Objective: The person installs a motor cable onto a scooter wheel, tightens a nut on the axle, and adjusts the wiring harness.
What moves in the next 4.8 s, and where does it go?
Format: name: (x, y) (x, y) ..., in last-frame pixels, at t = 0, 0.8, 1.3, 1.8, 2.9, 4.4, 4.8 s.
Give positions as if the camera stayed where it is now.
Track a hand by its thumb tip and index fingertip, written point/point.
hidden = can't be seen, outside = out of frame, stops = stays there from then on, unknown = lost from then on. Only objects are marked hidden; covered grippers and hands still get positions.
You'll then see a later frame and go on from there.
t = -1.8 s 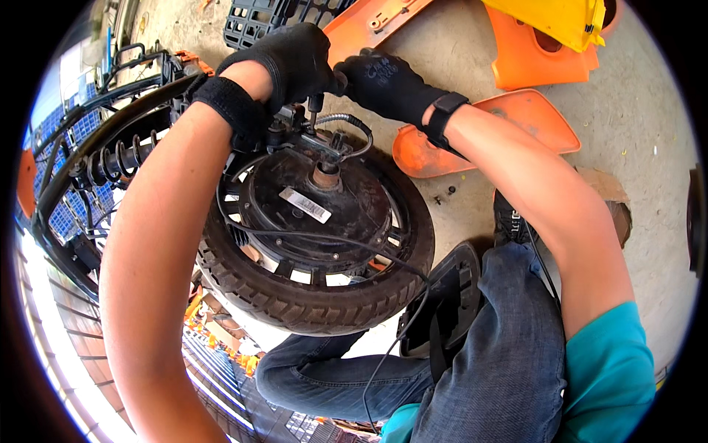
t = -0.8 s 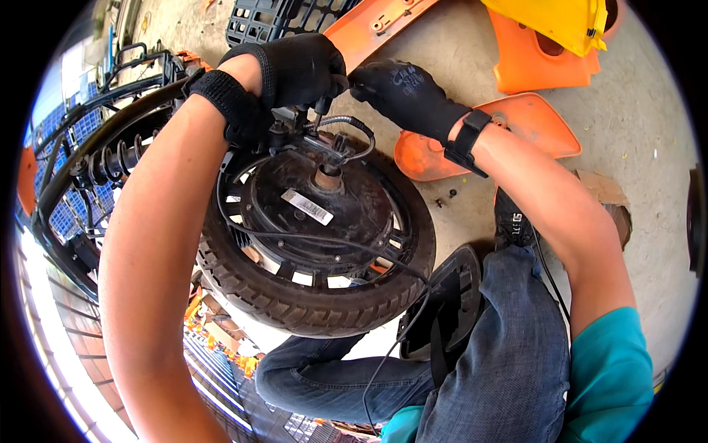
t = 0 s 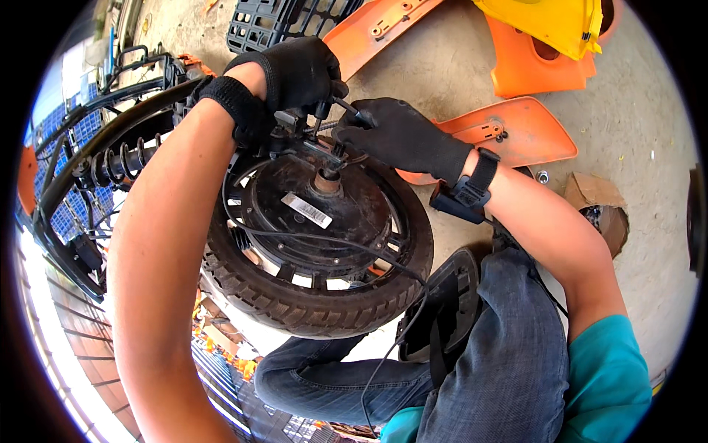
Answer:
thin metal rod tool with silver-blue collar: (354, 112) (342, 127) (355, 130) (373, 137) hidden hidden (386, 127)
right hand: (341, 132)/(352, 131) (333, 158)/(349, 146) (348, 153)/(357, 141) (388, 134)/(378, 129) (364, 137)/(355, 131) (357, 152)/(344, 131) (392, 143)/(392, 120)

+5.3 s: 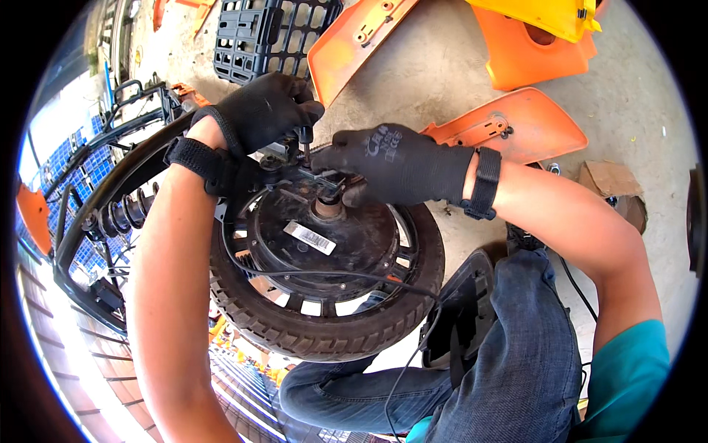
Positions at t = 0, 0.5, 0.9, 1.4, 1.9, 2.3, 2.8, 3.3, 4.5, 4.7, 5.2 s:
thin metal rod tool with silver-blue collar: hidden hidden hidden (359, 119) (350, 119) (355, 114) (363, 111) (342, 82) (314, 84) stops
left hand: (306, 114)/(302, 117) (318, 116)/(308, 118) (329, 114)/(313, 114) (318, 120)/(312, 117) (320, 132)/(315, 121) (318, 130)/(315, 120) (317, 130)/(322, 117) (320, 129)/(321, 122) (326, 136)/(316, 123) (325, 139)/(321, 125) (327, 129)/(317, 119)
right hand: (352, 192)/(322, 160) (352, 178)/(320, 162) (351, 186)/(328, 163) (373, 129)/(368, 118) (365, 130)/(360, 119) (367, 125)/(361, 113) (378, 124)/(370, 98) (332, 111)/(326, 95) (309, 111)/(327, 101) stops

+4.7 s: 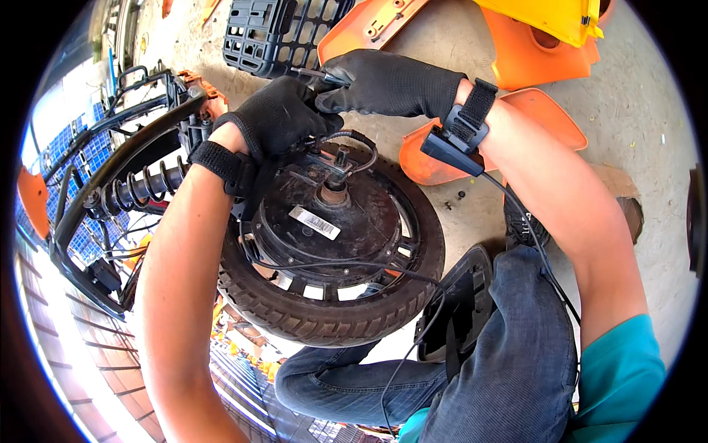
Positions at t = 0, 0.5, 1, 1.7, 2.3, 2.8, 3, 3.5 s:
thin metal rod tool with silver-blue collar: (323, 76) (325, 76) (357, 105) (353, 103) (355, 101) (348, 101) (354, 98) (357, 99)
left hand: (333, 126)/(329, 113) (335, 117)/(325, 107) (339, 115)/(319, 110) (336, 115)/(319, 109) (337, 110)/(322, 108) (333, 115)/(318, 109) (337, 112)/(318, 104) (338, 109)/(319, 109)
right hand: (319, 102)/(330, 92) (318, 98)/(335, 92) (368, 115)/(357, 106) (365, 114)/(357, 109) (375, 114)/(370, 105) (368, 114)/(370, 108) (367, 107)/(368, 101) (379, 110)/(367, 90)

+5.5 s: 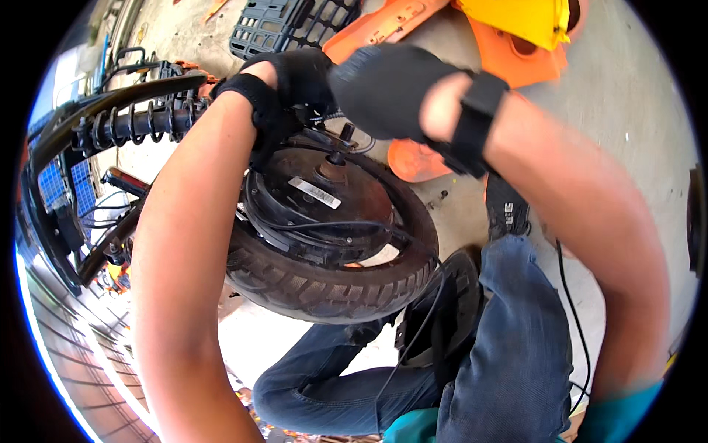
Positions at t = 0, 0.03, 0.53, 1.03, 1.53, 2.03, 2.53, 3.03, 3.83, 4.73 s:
thin metal rod tool with silver-blue collar: hidden hidden hidden (377, 89) (372, 88) (369, 91) (384, 93) (386, 88) (326, 79) hidden
left hand: (330, 95)/(327, 89) (327, 99)/(323, 93) (337, 92)/(333, 87) (349, 93)/(337, 87) (344, 92)/(332, 91) (343, 93)/(330, 91) (338, 97)/(331, 85) (337, 92)/(334, 91) (333, 91)/(342, 83) (345, 67)/(331, 65)
right hand: (368, 98)/(362, 94) (360, 98)/(358, 95) (374, 88)/(380, 91) (398, 105)/(391, 89) (388, 100)/(386, 86) (387, 103)/(386, 92) (381, 105)/(372, 87) (366, 94)/(359, 77) (332, 81)/(327, 64) (320, 80)/(313, 63)

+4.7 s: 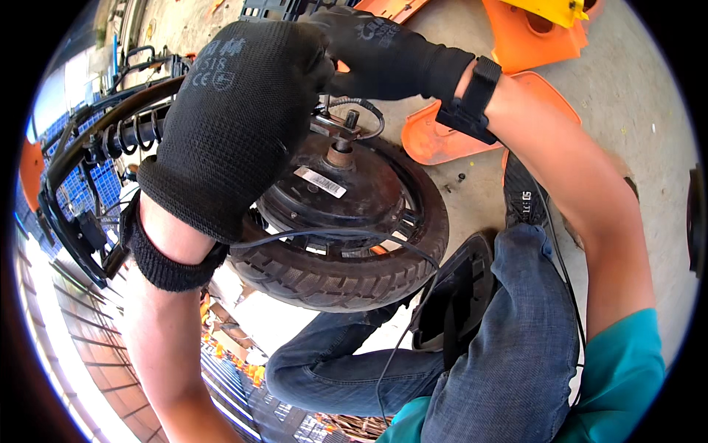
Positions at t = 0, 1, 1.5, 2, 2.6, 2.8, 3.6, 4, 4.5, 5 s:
thin metal rod tool with silver-blue collar: hidden hidden (293, 71) (257, 67) (287, 67) (270, 50) hidden hidden hidden (358, 50)
black driver tool with metal shaft: (327, 100) (325, 102) (323, 102) (315, 102) (332, 94) (342, 98) (339, 80) (337, 67) (324, 65) (307, 69)
left hand: (325, 65)/(313, 62) (320, 96)/(323, 77) (278, 68)/(274, 73) (230, 62)/(224, 59) (250, 74)/(241, 86) (224, 51)/(224, 68) (335, 65)/(332, 61) (341, 67)/(339, 64) (334, 60)/(340, 60) (314, 60)/(314, 64)
right hand: (313, 74)/(304, 56) (321, 82)/(325, 68) (314, 70)/(317, 68) (297, 76)/(293, 71) (303, 75)/(322, 72) (315, 77)/(326, 72) (339, 23)/(332, 40) (352, 26)/(343, 48) (358, 73)/(347, 58) (386, 65)/(379, 56)

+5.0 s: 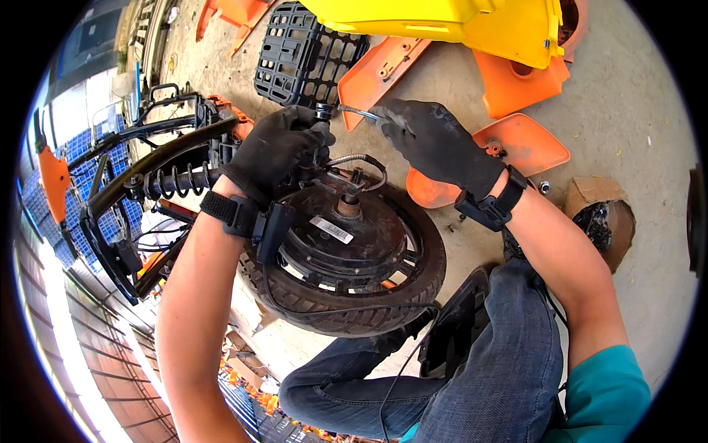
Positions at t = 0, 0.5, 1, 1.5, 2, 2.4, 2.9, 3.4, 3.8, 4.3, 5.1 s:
thin metal rod tool with silver-blue collar: (362, 113) (362, 115) (363, 116) (364, 128) (373, 133) (368, 126) (368, 132) (368, 136) (366, 126) (364, 124) (360, 125)
black driver tool with metal shaft: (320, 132) (329, 135) (328, 139) (329, 142) (339, 144) stops
left hand: (325, 125)/(325, 127) (334, 132)/(339, 109) (338, 134)/(338, 114) (338, 141)/(337, 123) (341, 139)/(342, 128) (345, 138)/(338, 127) (347, 133)/(345, 123) (349, 137)/(353, 128) (350, 134)/(342, 131) (352, 132)/(340, 124) (356, 137)/(342, 128)
right hand: (386, 126)/(380, 117) (392, 109)/(377, 105) (403, 110)/(379, 114) (391, 134)/(374, 124) (396, 149)/(383, 122) (389, 132)/(379, 123) (389, 145)/(382, 135) (387, 161)/(381, 134) (387, 130)/(380, 122) (382, 128)/(373, 123) (379, 128)/(367, 124)

